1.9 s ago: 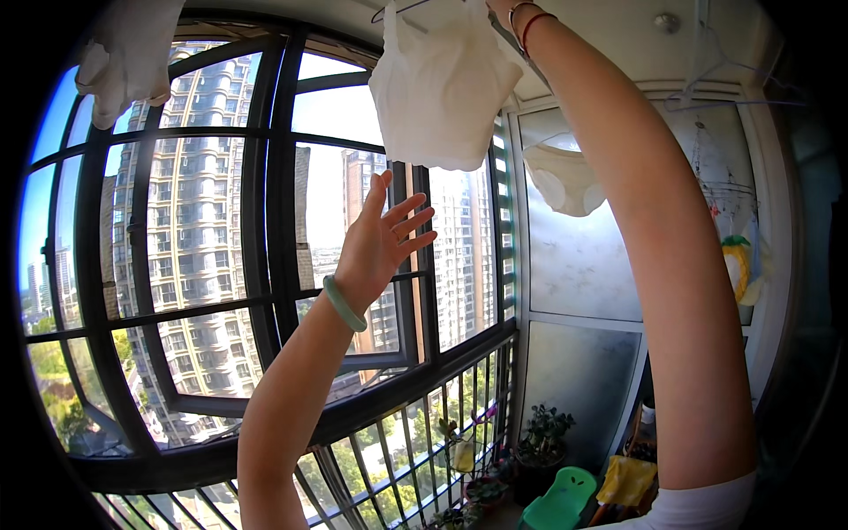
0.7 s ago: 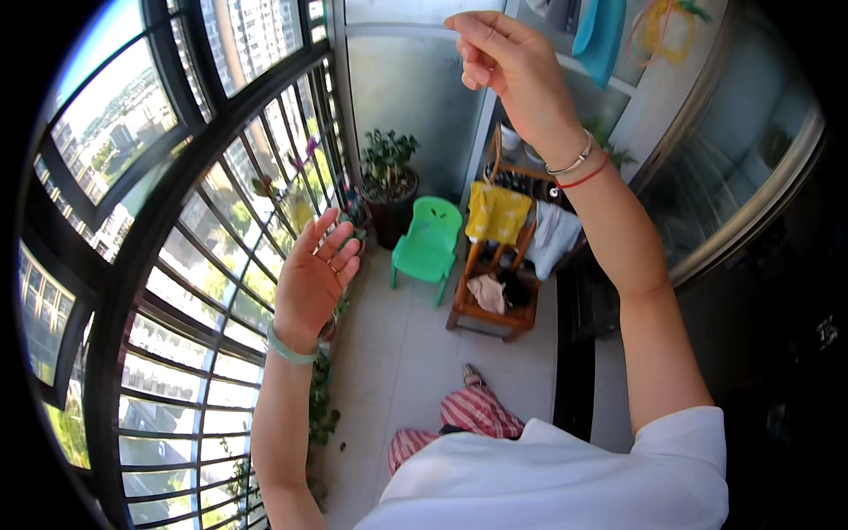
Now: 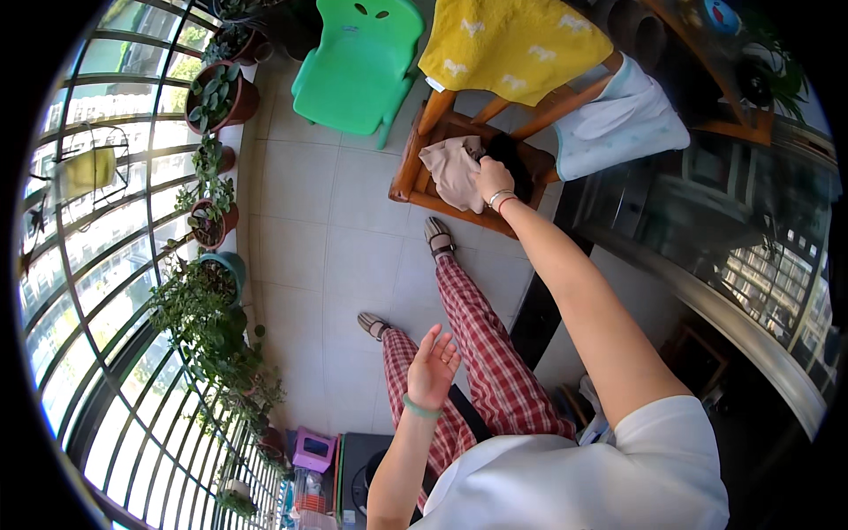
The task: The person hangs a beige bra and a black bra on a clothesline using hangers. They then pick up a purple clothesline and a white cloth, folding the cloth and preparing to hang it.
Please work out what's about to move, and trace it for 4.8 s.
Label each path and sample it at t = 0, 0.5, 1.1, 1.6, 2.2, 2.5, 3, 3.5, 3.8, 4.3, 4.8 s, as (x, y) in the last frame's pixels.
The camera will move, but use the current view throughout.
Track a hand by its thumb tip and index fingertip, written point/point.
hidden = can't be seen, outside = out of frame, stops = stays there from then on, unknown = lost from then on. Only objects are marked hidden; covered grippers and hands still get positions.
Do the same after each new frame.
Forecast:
beige bra: (453, 170) (463, 238) (346, 500) outside outside outside outside outside hidden hidden hidden
left hand: (427, 338)/(435, 327) (421, 299)/(447, 281) outside/(358, 522) outside outside outside outside unknown
right hand: (475, 173)/(478, 174) (510, 252)/(501, 252) (409, 499)/(390, 501) outside outside outside outside unknown

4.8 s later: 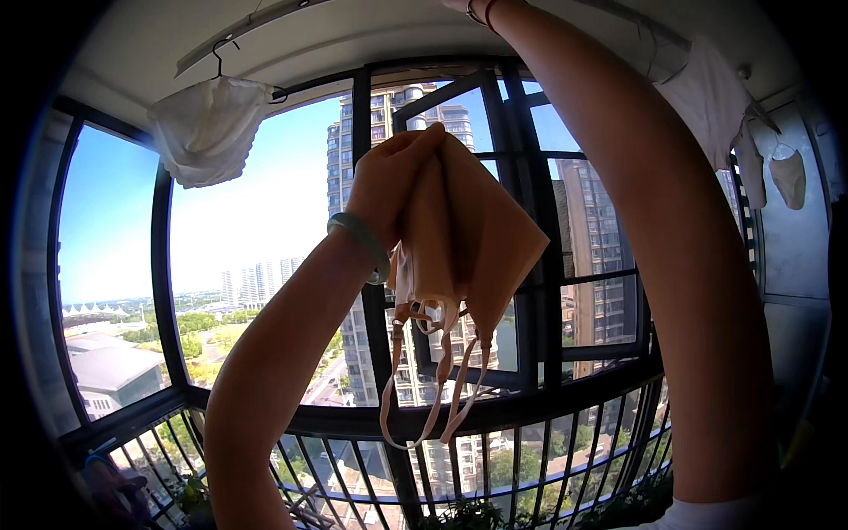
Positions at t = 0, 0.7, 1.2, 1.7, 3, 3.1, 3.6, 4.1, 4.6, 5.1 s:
beige bra: (464, 232) (497, 263) (531, 396) (542, 446) (602, 489) (601, 493) (605, 509) (605, 513) (612, 504) (618, 513)
wooden clip hanger: hidden (520, 39) (485, 287) (528, 373) (581, 469) (576, 472) (625, 491) (642, 456) (624, 460) (618, 469)
left hand: (438, 129)/(442, 139) (481, 185)/(482, 192) (529, 344)/(525, 343) (546, 401)/(541, 404) (597, 469)/(578, 470) (597, 470)/(579, 474) (607, 488)/(592, 496) (593, 495)/(581, 492) (599, 487)/(593, 485) (621, 493)/(594, 499)
right hand: outside (522, 11)/(529, 19) (539, 300)/(518, 308) (570, 399)/(559, 405) (625, 481)/(615, 488) (622, 486)/(611, 493) (628, 482)/(592, 470) (638, 477)/(625, 466) (625, 481)/(616, 468) (621, 490)/(607, 466)

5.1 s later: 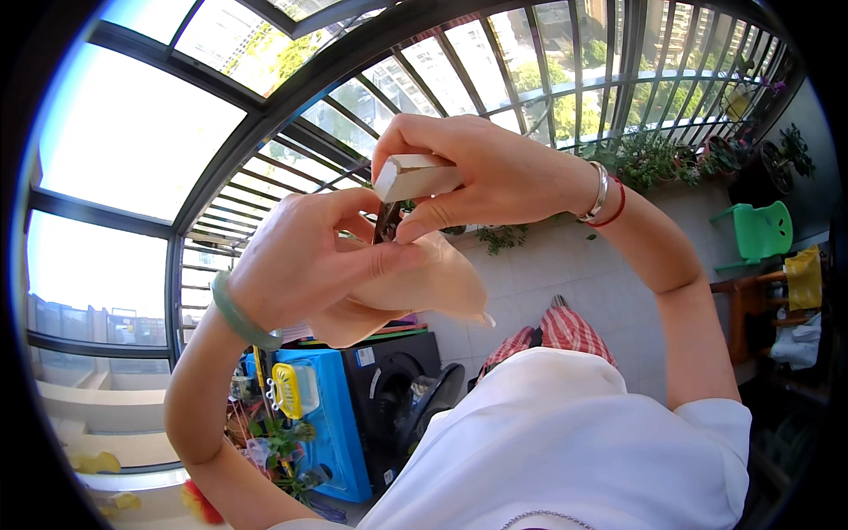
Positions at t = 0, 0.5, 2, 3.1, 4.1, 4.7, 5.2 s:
beige bra: (411, 285) (397, 290) (375, 310) (411, 311) (437, 348) (417, 337) (413, 333)
wooden clip hanger: (413, 180) (447, 183) (406, 212) (395, 251) (436, 266) (421, 254) (414, 258)
left hand: (406, 246)/(380, 236) (386, 208)/(394, 232) (298, 256)/(338, 226) (311, 344)/(338, 292) (455, 327)/(485, 310) (425, 311)/(467, 294) (419, 306)/(465, 290)
right hand: (406, 240)/(385, 171) (443, 268)/(422, 251) (393, 298)/(386, 288) (496, 255)/(492, 256) (492, 271)/(496, 290) (485, 261)/(483, 277) (476, 268)/(472, 284)

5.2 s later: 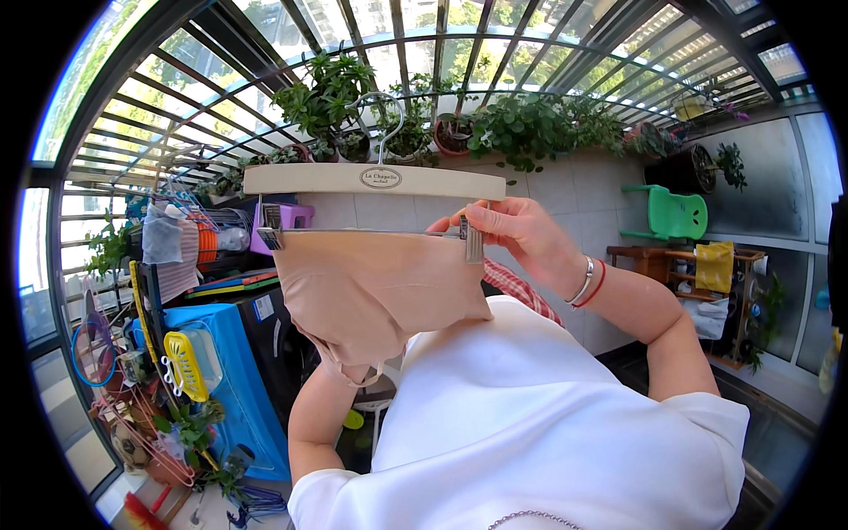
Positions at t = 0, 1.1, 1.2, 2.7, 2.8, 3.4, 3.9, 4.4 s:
beige bra: (375, 291) (260, 115) (208, 32) hidden hidden hidden hidden hidden

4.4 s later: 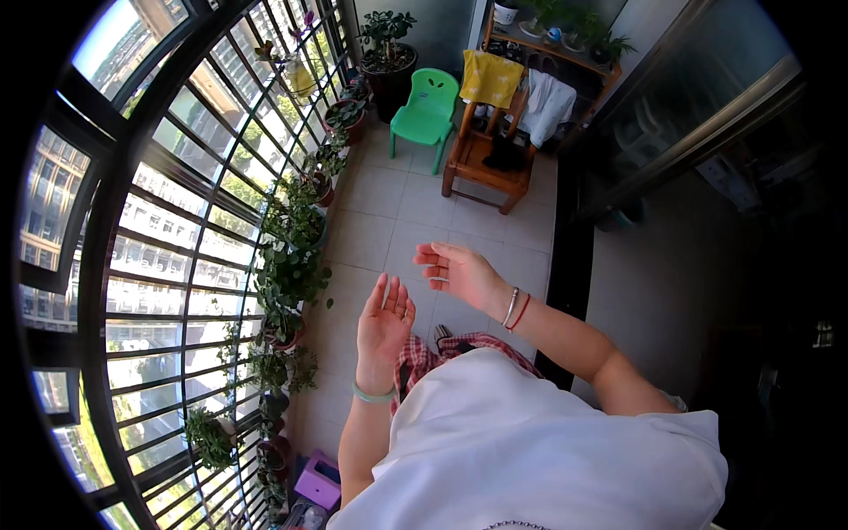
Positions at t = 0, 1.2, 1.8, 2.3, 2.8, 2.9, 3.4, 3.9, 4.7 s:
black bra: (505, 154) (494, 144) (477, 102) (484, 127) (553, 176) (563, 200) (610, 134) (607, 138) (599, 146)
left hand: (371, 291)/(379, 276) (464, 215)/(467, 213) (459, 137)/(467, 147) (462, 176)/(459, 172) (511, 244)/(496, 235) (512, 264)/(497, 241) (536, 238)/(515, 216) (529, 203)/(520, 196) (555, 242)/(541, 238)
right hand: (437, 238)/(418, 246) (504, 160)/(511, 156) (503, 129)/(500, 128) (514, 157)/(508, 157) (478, 139)/(479, 152) (470, 140)/(469, 156) (506, 132)/(504, 161) (506, 145)/(512, 161) (496, 137)/(500, 145)

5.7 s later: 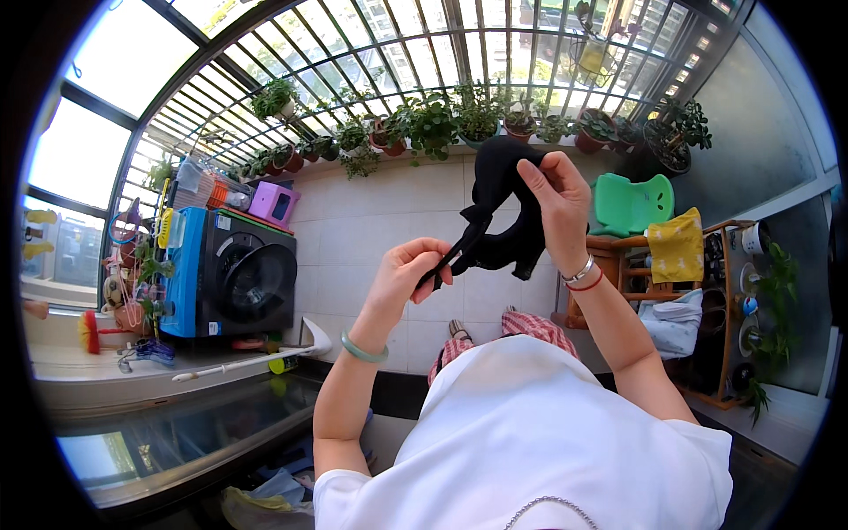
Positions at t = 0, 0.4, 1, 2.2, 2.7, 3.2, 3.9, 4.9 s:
black bra: (504, 205) (510, 209) (487, 201) (478, 240) (421, 251) (527, 248) (494, 237) (495, 189)
left hand: (435, 249)/(450, 252) (474, 208)/(504, 219) (464, 178)/(451, 154) (433, 196)/(457, 187) (345, 192)/(350, 142) (494, 208)/(480, 192) (488, 183)/(446, 122) (543, 75)/(525, 36)
right hand: (523, 165)/(535, 179) (507, 175)/(513, 178) (519, 174)/(505, 177) (504, 201)/(503, 196) (495, 251)/(500, 245) (517, 260)/(515, 254) (511, 187)/(508, 190) (555, 109)/(551, 109)

